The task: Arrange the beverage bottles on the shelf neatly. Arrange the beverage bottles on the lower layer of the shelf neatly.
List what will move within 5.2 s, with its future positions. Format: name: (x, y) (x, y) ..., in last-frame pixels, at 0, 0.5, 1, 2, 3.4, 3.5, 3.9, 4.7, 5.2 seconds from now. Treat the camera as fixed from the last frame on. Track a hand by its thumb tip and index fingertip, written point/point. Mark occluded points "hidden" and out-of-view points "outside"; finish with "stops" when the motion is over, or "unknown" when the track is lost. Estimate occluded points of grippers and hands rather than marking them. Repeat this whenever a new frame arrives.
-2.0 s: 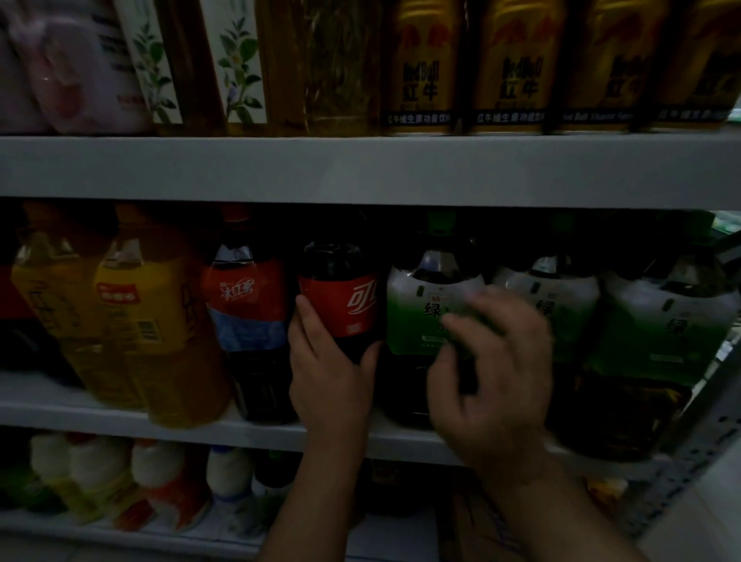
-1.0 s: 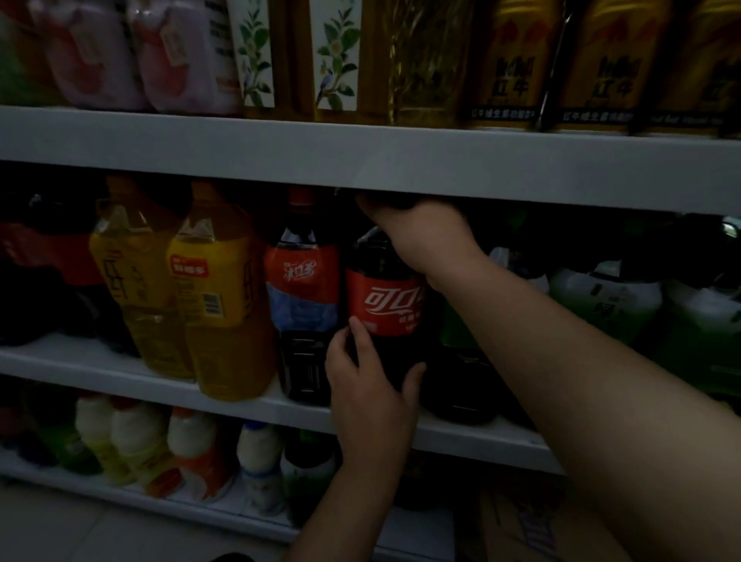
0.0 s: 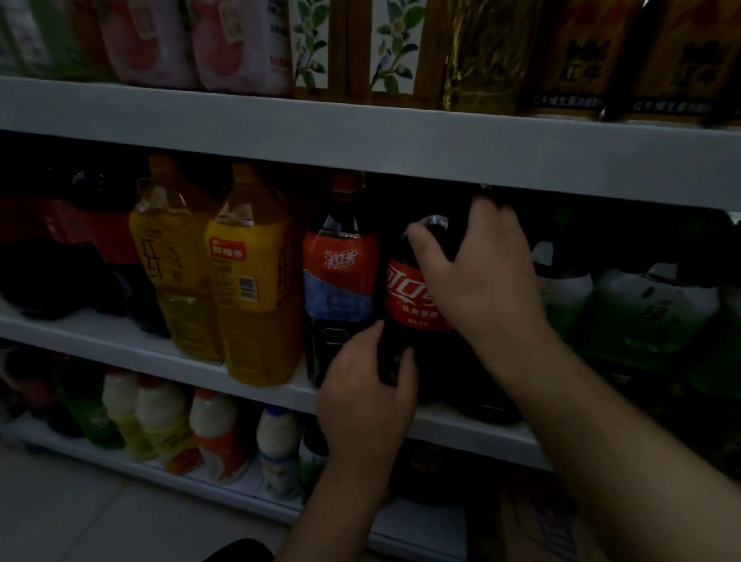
large red-label Coca-Cola bottle: (419, 304) (434, 307) stops
iced tea bottle with red and blue label: (342, 285) (331, 285) (332, 283) (338, 283) (337, 320) stops
dark bottle with gold-and-black label: hidden hidden hidden hidden (420, 467) (420, 467) (436, 492) (427, 511) (427, 511)
small green tea bottle: (313, 461) (313, 461) (313, 461) (313, 461) (333, 465) stops
white bottle with blue cap: (279, 450) (279, 450) (279, 450) (279, 450) (279, 450) (279, 450) (279, 450) (279, 450) (269, 436)
left hand: (407, 346)/(374, 312) (364, 318)/(305, 281) (322, 317)/(302, 278) (312, 349)/(307, 302) (322, 462)/(304, 431) (322, 462)/(302, 431) (341, 459)/(309, 419) (343, 452)/(317, 421) (308, 453)/(309, 430)
right hand: (418, 224)/(451, 219) (365, 373)/(365, 351) (333, 378)/(366, 323) (309, 355)/(369, 313) (431, 430)/(434, 425) (435, 424)/(446, 413) (443, 456)/(459, 454) (365, 425)/(371, 413) (375, 431)/(392, 415)

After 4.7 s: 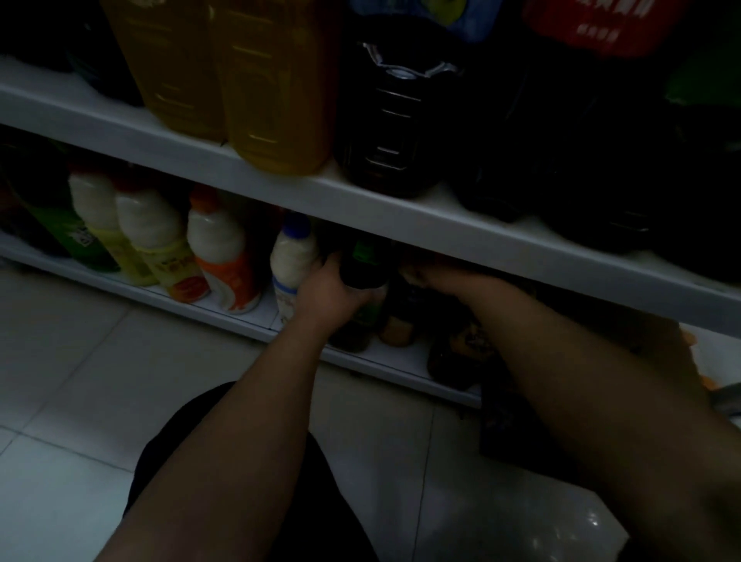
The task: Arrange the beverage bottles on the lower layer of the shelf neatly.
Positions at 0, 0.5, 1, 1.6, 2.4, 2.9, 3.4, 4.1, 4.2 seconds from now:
tan bottle with orange and navy label: (405, 308) (411, 307) (418, 321) (412, 315) (420, 302) stops
white bottle with blue cap: (292, 267) (292, 258) (294, 254) (297, 276) (273, 271) stops
left hand: (379, 284)/(346, 251) (336, 283)/(336, 260) (318, 284)/(316, 265) (309, 267)/(293, 220) (220, 312)/(213, 291) (174, 288)/(173, 265) (144, 245)/(131, 235) (149, 216)/(126, 195) (148, 222)/(123, 192)
right hand: (407, 259)/(411, 249) (422, 264)/(440, 250) (425, 272)/(443, 266) (421, 275)/(426, 286) (231, 267)/(226, 240) (190, 208)/(199, 203) (162, 185)/(196, 208) (188, 210)/(229, 209) (183, 209)/(224, 208)

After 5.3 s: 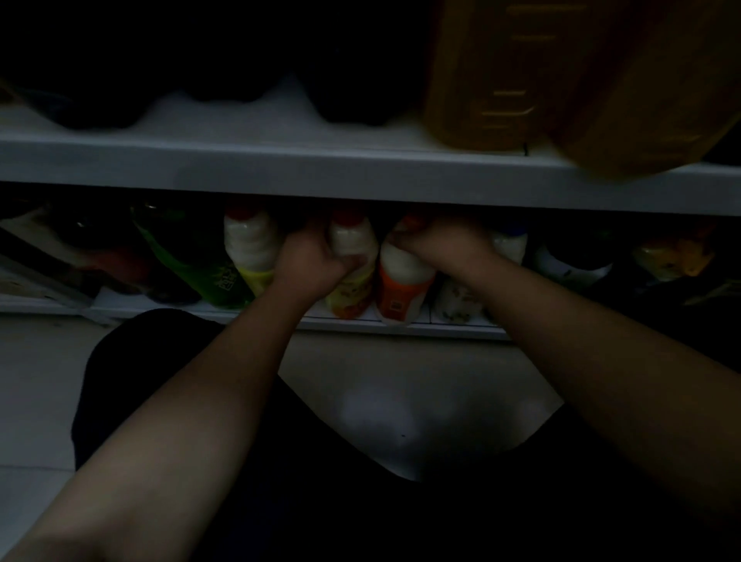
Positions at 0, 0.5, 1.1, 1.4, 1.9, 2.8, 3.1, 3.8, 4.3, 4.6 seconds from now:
white bottle with orange label: (405, 272) (399, 271) (402, 263) (402, 264) (404, 264) (391, 263) stops
white bottle with yellow label: (352, 264) (342, 264) (343, 261) (346, 259) (349, 264) (337, 262) stops
white bottle with yellow label: (252, 248) (252, 248) (252, 248) (252, 248) (252, 248) (271, 262) (277, 269) (298, 263) (286, 265) (272, 255)
left hand: (365, 253)/(333, 211) (347, 259)/(320, 209) (357, 254)/(324, 209) (363, 255)/(334, 211) (361, 258)/(345, 217) (275, 231)/(244, 204) (289, 236)/(255, 216) (291, 217)/(248, 210) (296, 239)/(258, 212) (177, 250)/(173, 241)
right hand: (386, 232)/(409, 199) (384, 230)/(413, 214) (385, 255)/(402, 227) (384, 254)/(416, 225) (388, 261)/(419, 228) (303, 328)/(300, 317) (304, 332)/(300, 321) (275, 307)/(288, 286) (269, 326)/(281, 307) (245, 296)/(237, 286)

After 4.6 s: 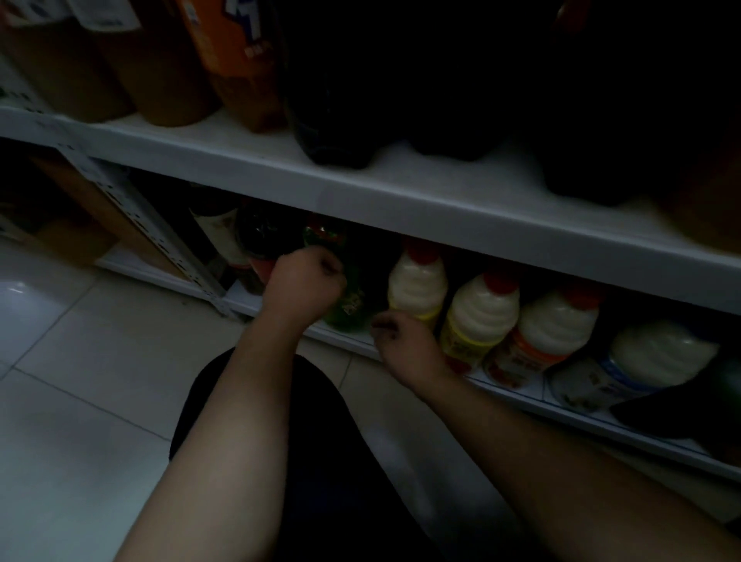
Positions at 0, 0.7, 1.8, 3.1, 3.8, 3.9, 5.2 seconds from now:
green Sprite bottle: (345, 284) (343, 284) (315, 289) (241, 279) stops
small cola bottle with red label: (264, 253) (264, 253) (288, 263) (299, 276) (299, 279) (296, 277) (289, 273)
left hand: (338, 274)/(335, 265) (362, 254)/(344, 223) (294, 245)/(244, 206) (304, 258)/(264, 210) (293, 237)/(268, 214) (270, 232)/(276, 224) (232, 237)/(244, 241)
right hand: (379, 330)/(371, 317) (374, 305)/(367, 286) (337, 225)/(360, 227) (345, 304)/(360, 270) (287, 299)/(303, 254) (281, 304)/(310, 253) (252, 237)/(285, 223)

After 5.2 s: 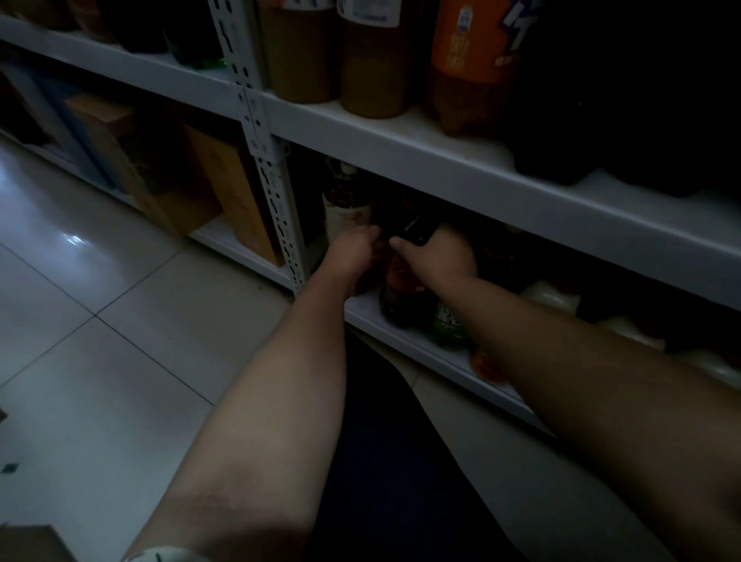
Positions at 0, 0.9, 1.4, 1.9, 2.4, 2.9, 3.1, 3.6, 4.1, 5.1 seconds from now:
amber tea bottle with white fruit label: (346, 220) (352, 232) (354, 235) (349, 236) (348, 241) (359, 242) (366, 239) (354, 232) (348, 237) (356, 232)
large Coca-Cola bottle with black lettering: (579, 87) (579, 87) (579, 87) (579, 87) (579, 87) (579, 87) (579, 87) (579, 87) (579, 87) outside
large red-label Coca-Cola bottle: (683, 99) (683, 99) (683, 99) (683, 99) (683, 99) (683, 99) (683, 99) (683, 99) (683, 99) outside
left hand: (376, 231)/(390, 237) (347, 204)/(326, 191) (352, 219)/(323, 186) (366, 204)/(357, 179) (365, 206)/(349, 191) (362, 202)/(342, 184) (373, 236)/(339, 234) (373, 233)/(336, 212) (368, 257)/(325, 229) outside
right hand: (396, 234)/(421, 227) (440, 294)/(435, 273) (443, 299)/(439, 284) (447, 308)/(442, 296) (428, 312)/(423, 300) (425, 294)/(420, 281) (438, 291)/(432, 277) (481, 314)/(474, 299) (455, 295)/(454, 266) outside

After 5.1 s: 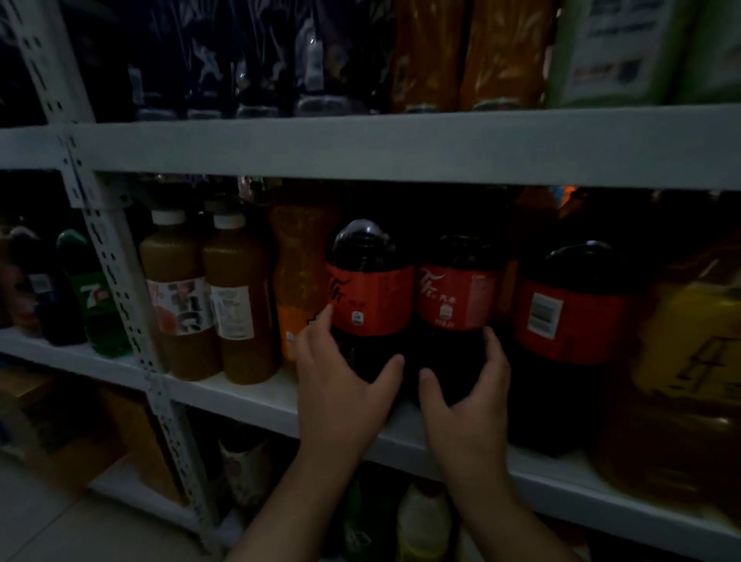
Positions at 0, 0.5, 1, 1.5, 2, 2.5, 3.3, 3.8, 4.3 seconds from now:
left hand: (402, 356)/(333, 300) (404, 360)/(326, 302) (403, 365)/(324, 304) (394, 376)/(322, 314) (402, 377)/(324, 333) (401, 383)/(330, 337) (410, 388)/(339, 343) (399, 376)/(346, 337) (402, 384)/(347, 342)
right hand: (424, 369)/(486, 326) (408, 347)/(492, 313) (409, 354)/(496, 313) (445, 336)/(492, 288) (416, 227)/(449, 235) (439, 246)/(459, 227) (425, 267)/(440, 223) (429, 264)/(456, 207) (559, 274)/(622, 228)

